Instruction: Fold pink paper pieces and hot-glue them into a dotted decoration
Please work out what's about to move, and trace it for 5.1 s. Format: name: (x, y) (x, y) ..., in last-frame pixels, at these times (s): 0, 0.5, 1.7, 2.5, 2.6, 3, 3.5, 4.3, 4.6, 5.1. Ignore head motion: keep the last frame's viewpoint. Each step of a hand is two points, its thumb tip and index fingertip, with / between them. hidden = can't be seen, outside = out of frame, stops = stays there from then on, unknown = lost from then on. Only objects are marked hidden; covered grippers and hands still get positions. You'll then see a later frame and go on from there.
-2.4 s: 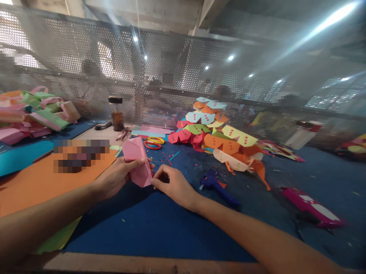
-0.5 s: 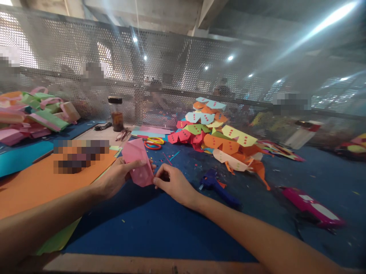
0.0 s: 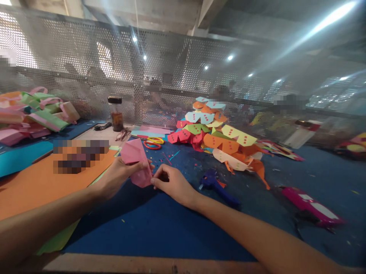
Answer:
pink paper glasses: (137, 162) (136, 160) (136, 161) (137, 161) (138, 161) (146, 154) stops
left hand: (149, 162)/(150, 163) (148, 160)/(149, 160) (148, 159)/(149, 160) (148, 160)/(149, 161) (148, 161)/(150, 162) (156, 178)/(152, 178) (156, 175)/(149, 179) (155, 179)/(154, 177) (156, 178)/(152, 177) (155, 176)/(150, 179)
right hand: (149, 181)/(154, 180) (144, 182)/(152, 181) (149, 179)/(153, 182) (146, 181)/(152, 186) (147, 180)/(152, 186) (148, 173)/(156, 180) (153, 173)/(154, 178) (153, 176)/(156, 180) stops

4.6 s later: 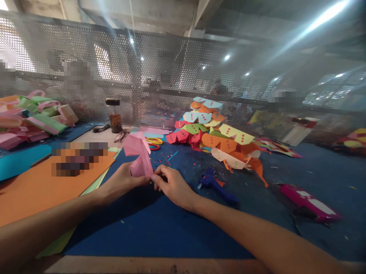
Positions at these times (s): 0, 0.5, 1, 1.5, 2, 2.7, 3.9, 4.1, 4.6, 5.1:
left hand: (154, 178)/(150, 178) (153, 177)/(148, 179) (152, 178)/(146, 180) stops

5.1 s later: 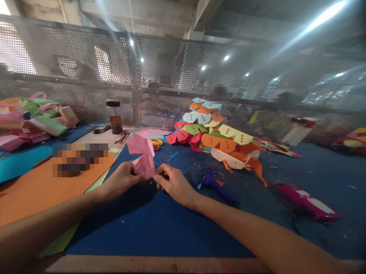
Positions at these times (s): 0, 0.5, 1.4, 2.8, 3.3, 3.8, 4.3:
pink paper glasses: (145, 155) (146, 156) (152, 162) (154, 157) (152, 157) (150, 157) (149, 155)
blue hot glue gun: (211, 180) (211, 180) (211, 180) (211, 180) (212, 182) (228, 174) (192, 156)
left hand: (153, 176)/(145, 181) (153, 177)/(146, 179) (144, 160)/(146, 152) (140, 156)/(137, 161) (137, 154)/(134, 160) stops
right hand: (154, 176)/(156, 179) (159, 170)/(156, 165) (165, 161)/(160, 159) (200, 154)/(199, 151) (212, 186)/(218, 183) (217, 176)/(218, 169) (181, 162)/(179, 161)

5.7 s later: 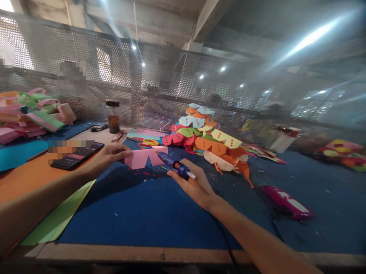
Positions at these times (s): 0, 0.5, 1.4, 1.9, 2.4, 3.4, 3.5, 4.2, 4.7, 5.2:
blue hot glue gun: (177, 166) (176, 166) (177, 166) (186, 158) (206, 159) (206, 164) (207, 164) (206, 164) (206, 158) (194, 153)
right hand: (170, 170)/(179, 174) (170, 171)/(179, 175) (171, 169)/(181, 175) (175, 162)/(178, 168) (196, 161)/(202, 167) (200, 173)/(204, 175) (200, 172)/(205, 175) (199, 172)/(204, 174) (197, 165)/(201, 170) (184, 162)/(189, 168)

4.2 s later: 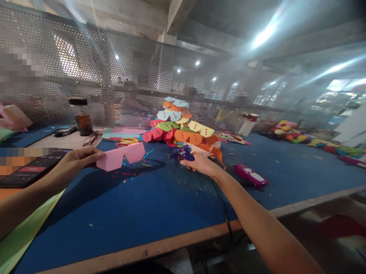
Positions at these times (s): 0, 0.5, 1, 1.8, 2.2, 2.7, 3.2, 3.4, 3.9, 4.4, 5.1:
blue hot glue gun: (184, 154) (183, 148) (170, 145) (188, 161) (186, 164) stops
right hand: (179, 163)/(184, 164) (175, 156)/(180, 160) (160, 156)/(167, 160) (182, 171)/(186, 172) stops

